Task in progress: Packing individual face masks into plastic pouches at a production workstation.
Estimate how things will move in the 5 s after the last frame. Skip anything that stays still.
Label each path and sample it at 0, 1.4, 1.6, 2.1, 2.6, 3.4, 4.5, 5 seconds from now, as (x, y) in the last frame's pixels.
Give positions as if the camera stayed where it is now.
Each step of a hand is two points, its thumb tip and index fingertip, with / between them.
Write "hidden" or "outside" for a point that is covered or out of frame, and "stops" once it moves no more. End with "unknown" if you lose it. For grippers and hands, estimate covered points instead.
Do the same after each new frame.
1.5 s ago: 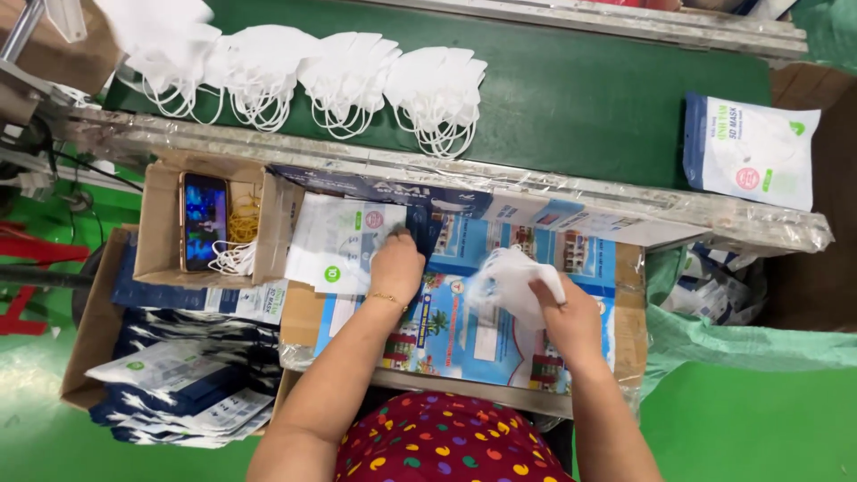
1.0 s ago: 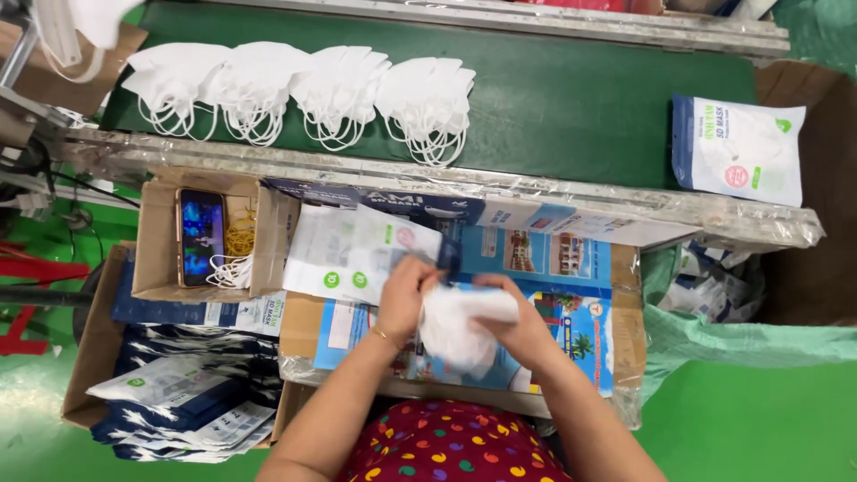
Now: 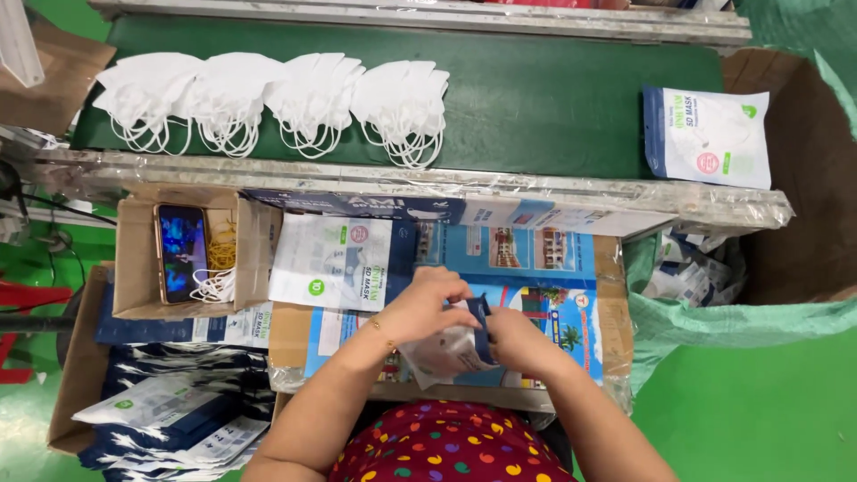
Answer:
stack of white face masks: (400, 103) (511, 205) (498, 287) (477, 313) (553, 362) (480, 298) hidden hidden
white and navy mask pouch: (449, 344) (741, 136) (741, 136) hidden hidden hidden hidden hidden
white and navy mask pouch: (343, 262) (343, 262) (343, 262) (343, 262) (343, 262) (407, 284) (427, 340) (427, 333)
left hand: (471, 320)/(460, 302) (486, 229)/(494, 210) (466, 301)/(469, 237) (448, 325)/(466, 281) (399, 275)/(388, 258) (442, 310)/(434, 309) (445, 333)/(440, 324) (431, 309)/(430, 304)
right hand: (481, 340)/(472, 330) (561, 281)/(562, 243) (510, 295)/(518, 270) (485, 332)/(483, 309) (544, 320)/(535, 305) (478, 300)/(476, 284) (468, 341)/(464, 309) (471, 330)/(475, 330)

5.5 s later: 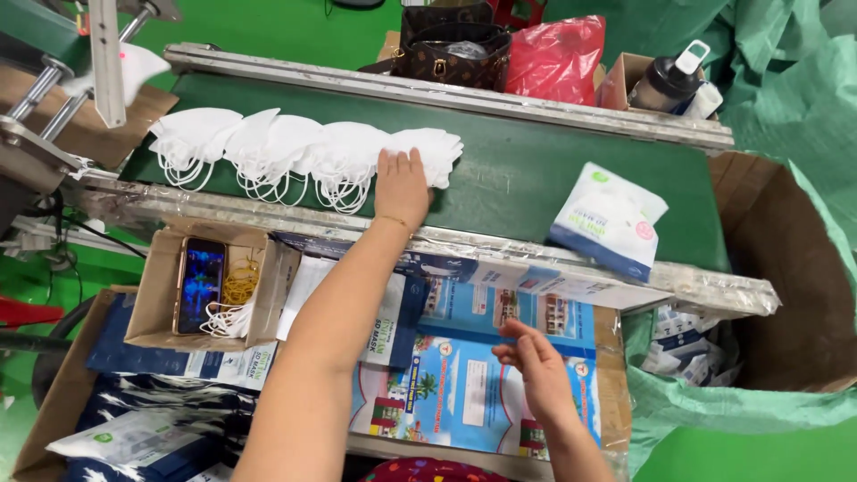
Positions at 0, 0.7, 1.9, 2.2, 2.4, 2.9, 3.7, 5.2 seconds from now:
stack of white face masks: (423, 158) (452, 366) (465, 388) (437, 378) (477, 358) (455, 360) hidden hidden
stack of white face masks: (344, 157) (344, 157) (344, 157) (344, 157) (344, 157) (344, 157) (344, 157) (453, 362)
white and navy mask pouch: (368, 313) (368, 313) (336, 324) (383, 329) (400, 338) (422, 408) (434, 414) (633, 208)
left hand: (432, 190)/(417, 149) (440, 391)/(438, 314) (405, 333)/(394, 337) (426, 367)/(419, 357) (440, 373)/(432, 370) (432, 374)/(424, 346) (448, 393)/(445, 387) (447, 397)/(451, 319)
right hand: (525, 337)/(508, 324) (452, 390)/(463, 340) (475, 395)/(472, 380) (445, 377)/(450, 358) (462, 356)/(467, 347) (463, 396)/(454, 377) (460, 389)/(455, 383) (460, 386)/(490, 326)

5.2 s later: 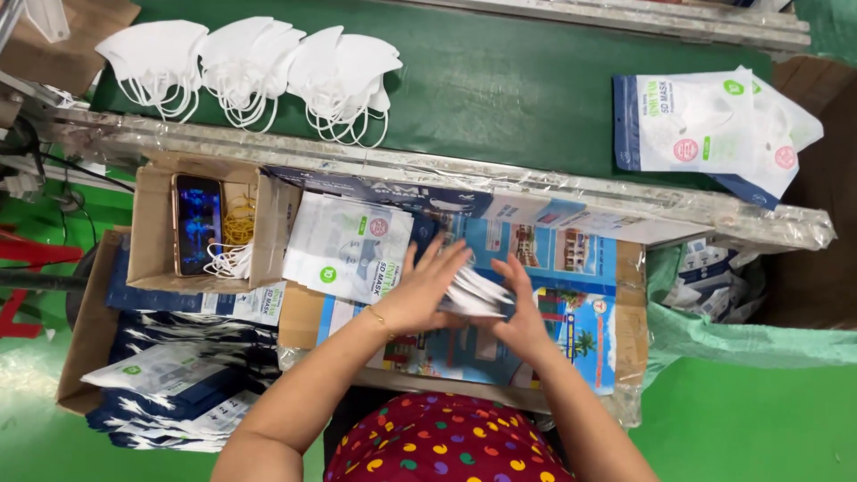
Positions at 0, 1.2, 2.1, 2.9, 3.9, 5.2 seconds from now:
stack of white face masks: (474, 292) (504, 292) (472, 288) hidden hidden hidden
stack of white face masks: (343, 75) (343, 75) (343, 75) (343, 75) (432, 68) (471, 298)
white and navy mask pouch: (356, 249) (356, 249) (411, 282) (449, 337) (652, 134) (652, 134)
left hand: (463, 327)/(469, 250) (413, 259)/(404, 253) (455, 292)/(448, 293) (459, 313)/(456, 302) (438, 107)/(427, 63) (466, 314)/(476, 270)
right hand: (476, 317)/(509, 258) (507, 311)/(506, 300) (467, 305)/(468, 290) (491, 317)/(486, 294) (546, 281)/(536, 261) (470, 318)/(481, 286)

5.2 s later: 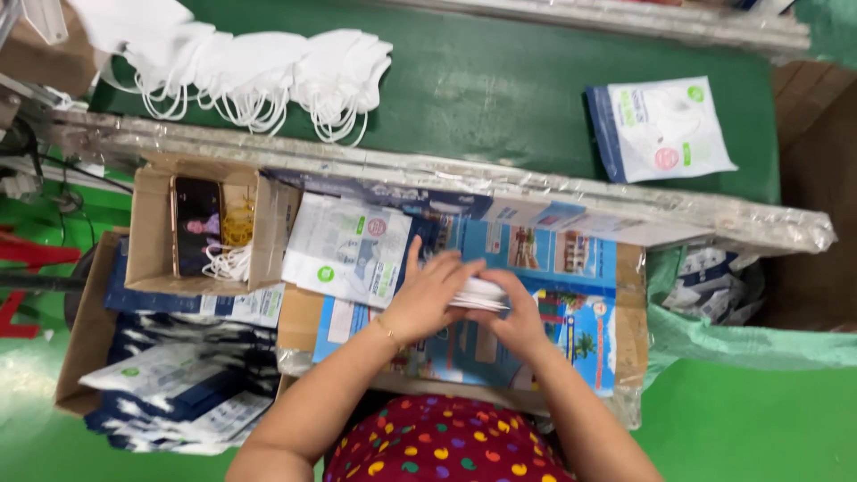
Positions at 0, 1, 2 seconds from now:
stack of white face masks: (479, 293) (526, 277) (468, 297)
white and navy mask pouch: (358, 250) (358, 250) (350, 294)
left hand: (467, 310)/(478, 265) (415, 268)/(408, 254) (433, 318)/(423, 317)
right hand: (471, 313)/(483, 281) (521, 298)/(527, 281) (478, 317)/(476, 313)

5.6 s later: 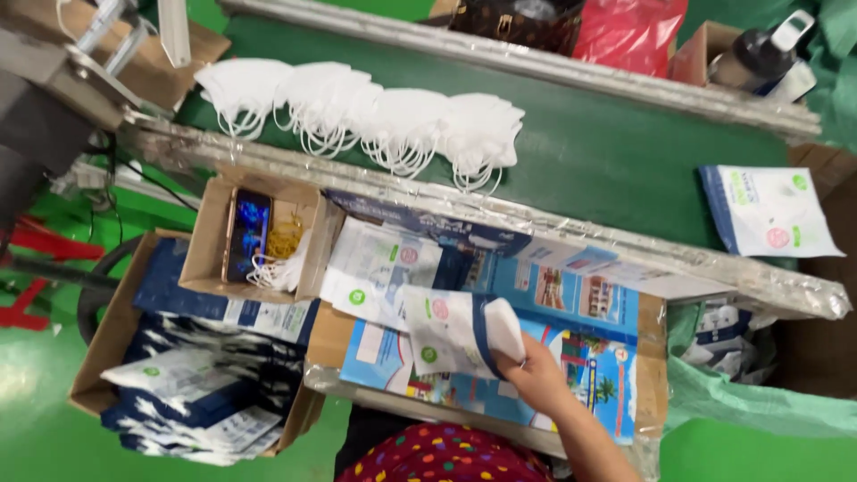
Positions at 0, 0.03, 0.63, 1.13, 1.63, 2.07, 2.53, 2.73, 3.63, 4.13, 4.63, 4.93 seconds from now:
stack of white face masks: (502, 329) (503, 332) (479, 340) hidden hidden hidden hidden hidden hidden hidden hidden hidden
stack of white face masks: (481, 133) (481, 133) (481, 133) (481, 133) (481, 133) (491, 130) (489, 307) (467, 332) (532, 321) (465, 362) (497, 325) (493, 330)
white and navy mask pouch: (453, 331) (453, 333) (458, 356) (467, 349) (499, 310) (735, 220) stops
white and navy mask pouch: (384, 268) (384, 268) (384, 268) (384, 268) (384, 268) (384, 268) (384, 268) (384, 268) (384, 268) (379, 281) (432, 301) (448, 347)
right hand: (497, 360)/(491, 335) (497, 361)/(491, 337) (490, 376)/(482, 352) (480, 349)/(481, 323) (540, 327)/(531, 321) (541, 332)/(533, 316) (497, 335)/(508, 306) (467, 356)/(479, 316) (544, 347)/(542, 332) (491, 362)/(489, 346) (478, 326)/(482, 316) (479, 352)/(476, 327)

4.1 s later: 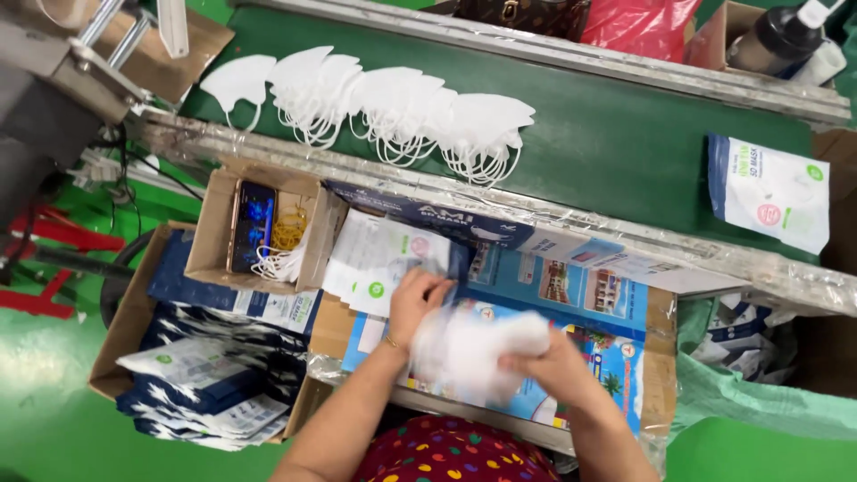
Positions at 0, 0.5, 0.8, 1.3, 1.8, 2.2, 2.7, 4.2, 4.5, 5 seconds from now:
stack of white face masks: (482, 348) (514, 312) (508, 317) hidden hidden hidden hidden hidden hidden hidden
stack of white face masks: (482, 129) (482, 129) (482, 129) (482, 129) (482, 129) (482, 129) (554, 163) (629, 423) (513, 323) (494, 319)
white and navy mask pouch: (395, 266) (452, 285) (469, 331) (482, 328) (476, 360) (651, 214) (742, 146) stops
white and navy mask pouch: hidden (401, 264) (401, 264) (401, 264) (401, 264) (401, 264) (401, 264) (401, 264) (401, 264) (460, 281)
left hand: (452, 286)/(442, 289) (476, 316)/(466, 318) (480, 304)/(473, 280) (477, 295)/(471, 295) (487, 333)/(485, 327) (495, 203)/(487, 155) (520, 177)/(523, 153) (443, 299)/(440, 276) (446, 296)/(438, 278) (467, 324)/(460, 318)
right hand: (510, 349)/(507, 333) (496, 313)/(500, 303) (497, 340)/(494, 314) (498, 358)/(492, 343) (496, 334)/(492, 326) (631, 289)/(610, 273) (580, 306)/(594, 280) (573, 353)/(566, 344) (521, 346)/(524, 329) (481, 325)/(493, 312)

